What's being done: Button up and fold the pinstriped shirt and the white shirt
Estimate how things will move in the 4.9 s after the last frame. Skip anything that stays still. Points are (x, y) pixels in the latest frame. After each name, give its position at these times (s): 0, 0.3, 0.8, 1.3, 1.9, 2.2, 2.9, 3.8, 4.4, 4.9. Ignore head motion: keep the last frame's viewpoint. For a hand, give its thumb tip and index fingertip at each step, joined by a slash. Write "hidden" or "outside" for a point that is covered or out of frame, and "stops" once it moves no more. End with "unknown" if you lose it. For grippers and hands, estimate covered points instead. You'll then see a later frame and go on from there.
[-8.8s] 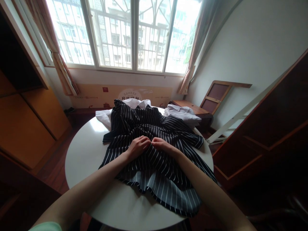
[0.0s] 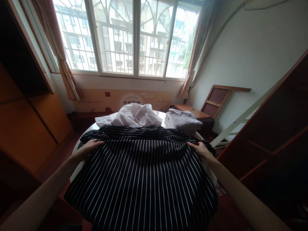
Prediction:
black pinstriped shirt: (143, 175) (143, 174) (142, 172) (144, 173) (145, 162) (146, 168) (145, 171) stops
left hand: (106, 142)/(104, 145) (107, 130)/(102, 132) (121, 141)/(121, 139) (128, 144)/(127, 142) (128, 116)/(128, 113) (130, 129)/(132, 125) (132, 130)/(134, 129) (128, 126)/(127, 128) (130, 129)/(135, 129) (130, 135)/(135, 135)
right hand: (187, 144)/(192, 146) (186, 134)/(188, 133) (166, 133)/(164, 131) (161, 142)/(162, 141) (169, 117)/(169, 115) (163, 133)/(162, 130) (160, 131)/(158, 131) (160, 130)/(160, 134) (166, 131)/(162, 133) (157, 134)/(157, 133)

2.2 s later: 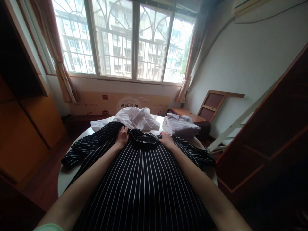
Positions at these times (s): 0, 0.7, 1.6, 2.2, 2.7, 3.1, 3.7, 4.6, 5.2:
left hand: (127, 134)/(129, 130) (129, 135)/(131, 134) (125, 131)/(123, 133) (127, 135)/(132, 134) (127, 141)/(132, 140) (128, 137)/(129, 134) (126, 134)/(129, 132) (133, 133)/(134, 133) (133, 128)/(135, 129)

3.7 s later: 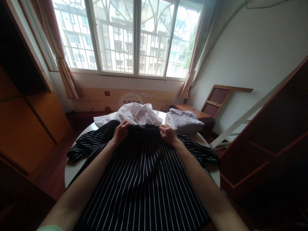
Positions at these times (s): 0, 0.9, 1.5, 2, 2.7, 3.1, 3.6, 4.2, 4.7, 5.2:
left hand: (128, 129)/(131, 128) (135, 128)/(136, 128) (135, 123)/(137, 124) (146, 135)/(144, 138) (140, 130)/(137, 134) (138, 133)/(136, 131) (131, 128)/(134, 126) (134, 129)/(130, 133) (133, 124)/(132, 120) (134, 140)/(134, 140)
right hand: (161, 131)/(158, 131) (163, 128)/(161, 129) (165, 129)/(163, 129) (167, 125)/(166, 123) (169, 126)/(165, 124) (164, 126)/(165, 128) (166, 130)/(163, 128) (167, 129)/(164, 130) (163, 130)/(163, 122) (163, 128)/(164, 125)

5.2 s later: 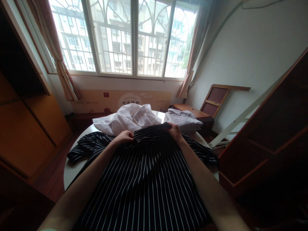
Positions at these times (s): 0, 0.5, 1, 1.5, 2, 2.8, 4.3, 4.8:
black pinstriped shirt: (144, 175) (145, 168) (144, 170) (145, 171) (143, 172) (142, 172) (140, 177) (142, 169)
left hand: (133, 141)/(134, 140) (129, 116)/(129, 115) (142, 132)/(141, 127) (119, 127)/(120, 126) (115, 134)/(113, 134) (101, 136)/(100, 136) (110, 137)/(108, 139) (108, 118)/(108, 119)
right hand: (162, 128)/(162, 126) (163, 117)/(163, 117) (151, 132)/(154, 128) (172, 132)/(170, 131) (179, 135)/(180, 135) (181, 136)/(178, 136) unknown

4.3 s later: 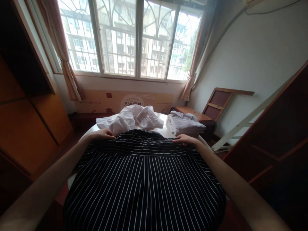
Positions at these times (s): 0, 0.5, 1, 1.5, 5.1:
black pinstriped shirt: (144, 180) (146, 171) (146, 175) (147, 177) (147, 179)
left hand: (115, 138)/(113, 140) (113, 119)/(113, 120) (112, 131)/(110, 122) (102, 138)/(103, 135) (89, 147)/(91, 148)

